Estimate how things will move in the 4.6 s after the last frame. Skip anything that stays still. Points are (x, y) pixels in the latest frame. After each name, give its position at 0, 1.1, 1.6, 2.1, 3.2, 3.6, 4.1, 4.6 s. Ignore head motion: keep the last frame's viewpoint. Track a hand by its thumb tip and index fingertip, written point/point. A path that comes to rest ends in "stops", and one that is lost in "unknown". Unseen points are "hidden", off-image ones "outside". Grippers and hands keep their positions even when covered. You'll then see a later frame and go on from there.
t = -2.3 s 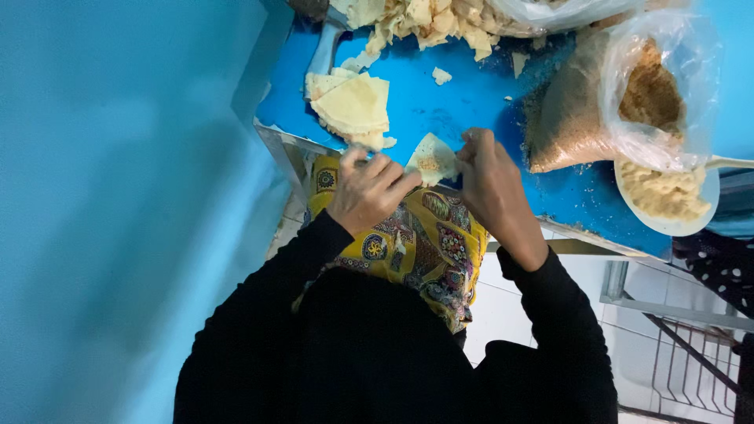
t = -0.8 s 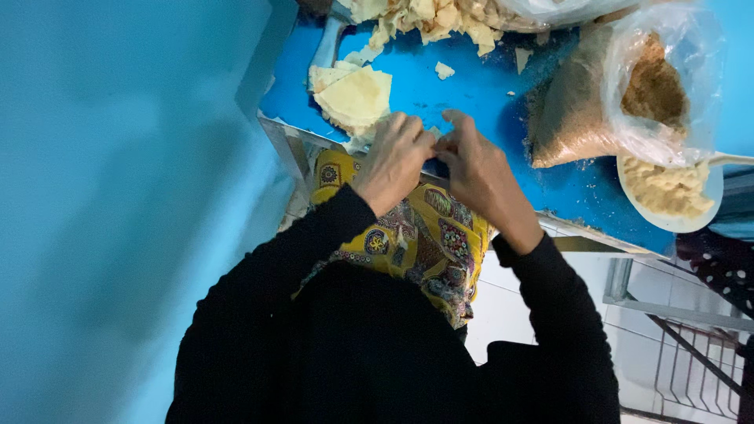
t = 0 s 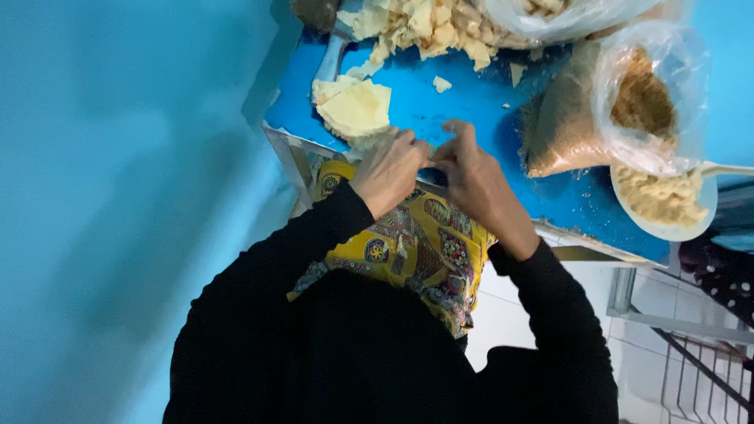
pale triangular pastry wrapper: (358, 108) (358, 108) (358, 106) (436, 173) stops
left hand: (414, 163)/(412, 160) (333, 138)/(339, 116) (362, 144)/(362, 128) (421, 192)/(421, 171) (415, 185)/(425, 173) (411, 183)/(423, 174) stops
right hand: (440, 163)/(444, 128) (493, 76)/(499, 20) (381, 97)/(382, 68) (511, 197)/(514, 173) (485, 193)/(470, 169) (459, 167)/(452, 148) (463, 178)/(458, 157) (632, 88)/(636, 66)

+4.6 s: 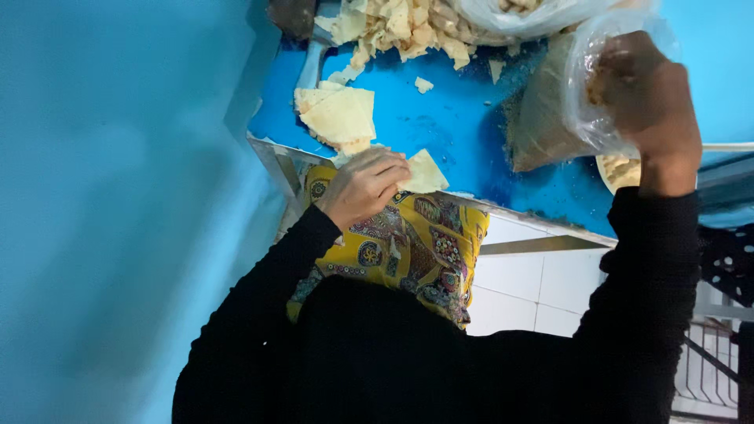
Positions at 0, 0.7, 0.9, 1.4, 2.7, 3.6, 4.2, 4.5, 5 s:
pale triangular pastry wrapper: (423, 173) (425, 173) (424, 173) (420, 169) (427, 162) (427, 161) (425, 153) (424, 142) hidden
left hand: (398, 183)/(407, 174) (402, 183)/(407, 173) (409, 188)/(406, 175) (407, 182)/(401, 179) (410, 182)/(415, 172) (409, 165)/(411, 160) (410, 170)/(401, 160) (388, 146)/(386, 110) (322, 135)/(330, 108)
right hand: (609, 77)/(611, 56) (621, 74)/(655, 39) (503, 136)/(507, 105) (436, 193)/(440, 173) (433, 183)/(438, 138) (436, 167)/(443, 131) (430, 173)/(437, 134) (436, 152)/(442, 103) (367, 156)/(359, 97)

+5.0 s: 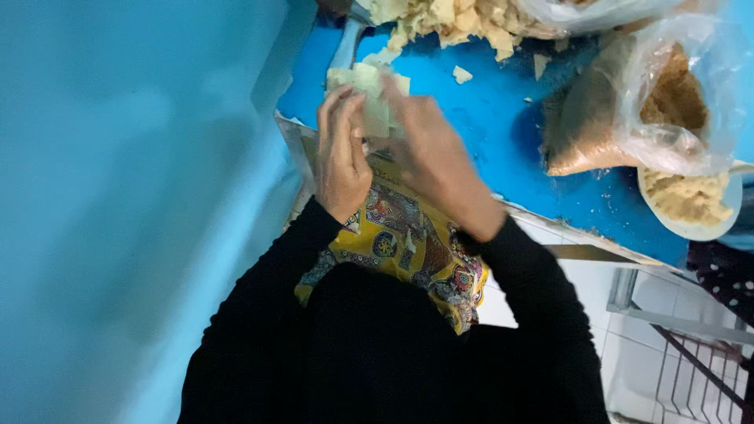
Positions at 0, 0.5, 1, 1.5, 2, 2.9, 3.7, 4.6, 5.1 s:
pale triangular pastry wrapper: (375, 104) (442, 153) (471, 163) (468, 163) (466, 164) stops
pale triangular pastry wrapper: hidden hidden (478, 160) (476, 162) (452, 72) (420, 101) stops
left hand: (353, 121)/(364, 93) (433, 179)/(431, 155) (451, 187)/(449, 175) (444, 159)/(443, 163) (431, 84)/(435, 74) (441, 183)/(444, 174) stops
right hand: (396, 146)/(396, 84) (469, 145)/(475, 88) (647, 235)/(683, 200) (655, 235)/(671, 213) (656, 234)/(671, 218) (536, 191)/(508, 172) (484, 170)/(458, 145) (650, 137)/(640, 131) (637, 115)/(648, 95)

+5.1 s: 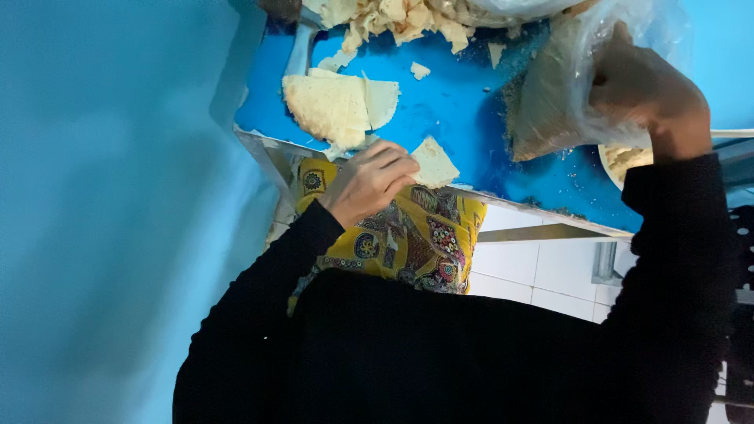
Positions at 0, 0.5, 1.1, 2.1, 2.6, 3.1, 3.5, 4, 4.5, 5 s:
pale triangular pastry wrapper: (432, 165) (432, 164) (431, 159) (431, 153) (434, 149) (432, 147) (434, 157) (432, 147) (425, 136) hidden
left hand: (412, 180)/(413, 168) (416, 181)/(412, 173) (416, 175)/(413, 170) (417, 169)/(418, 168) (416, 167)/(420, 158) (418, 162)/(423, 152) (414, 157)/(421, 148) (414, 173)/(410, 158) (396, 130)/(392, 89) (355, 139)/(344, 100)
right hand: (593, 94)/(601, 74) (569, 113)/(583, 53) (445, 184)/(453, 151) (442, 169)/(452, 109) (447, 163)/(447, 116) (443, 163)/(447, 123) (446, 156)/(452, 110) (449, 184)/(446, 144) (447, 146)/(439, 95) (461, 87)/(460, 60)

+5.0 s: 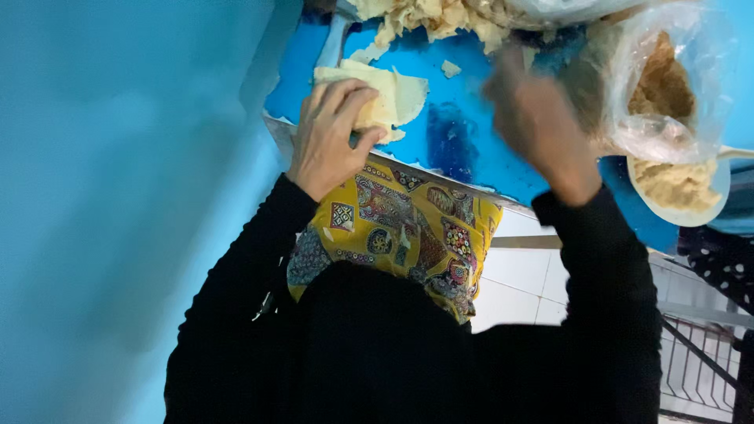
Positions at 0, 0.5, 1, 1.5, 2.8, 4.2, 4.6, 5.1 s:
pale triangular pastry wrapper: (409, 98) (434, 120) (449, 148) (454, 154) (456, 155) (455, 154) (454, 153) (454, 145)
left hand: (381, 133)/(373, 94) (415, 167)/(415, 125) (439, 183)/(437, 166) (440, 186)/(446, 168) (437, 183)/(441, 166) (440, 165)/(434, 162) (434, 182)/(442, 164) (436, 163)/(447, 148)
right hand: (492, 88)/(494, 61) (443, 130)/(455, 72) (635, 217)/(649, 181) (580, 201)/(580, 184) (623, 110)/(626, 86) (478, 161)/(487, 130) (481, 162)/(489, 124) (457, 182)/(475, 115)

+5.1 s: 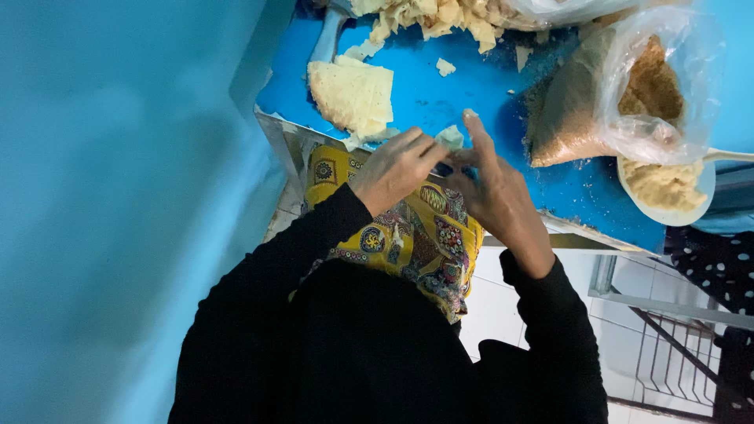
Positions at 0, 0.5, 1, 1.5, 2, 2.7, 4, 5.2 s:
pale torn pastry wrapper: hidden hidden hidden hidden hidden hidden (456, 140) (438, 52)
left hand: (431, 161)/(441, 147) (428, 163)/(437, 153) (435, 139)/(437, 135) (428, 146)/(437, 136) (439, 162)/(427, 135) (359, 88)/(371, 56) (423, 154)/(427, 137) (412, 56)/(426, 31)
right hand: (451, 181)/(470, 114) (456, 168)/(462, 111) (462, 150)/(469, 98) (465, 148)/(471, 103) (461, 162)/(466, 123) (455, 136)/(450, 90) (527, 144)/(547, 92) (625, 213)/(646, 200)

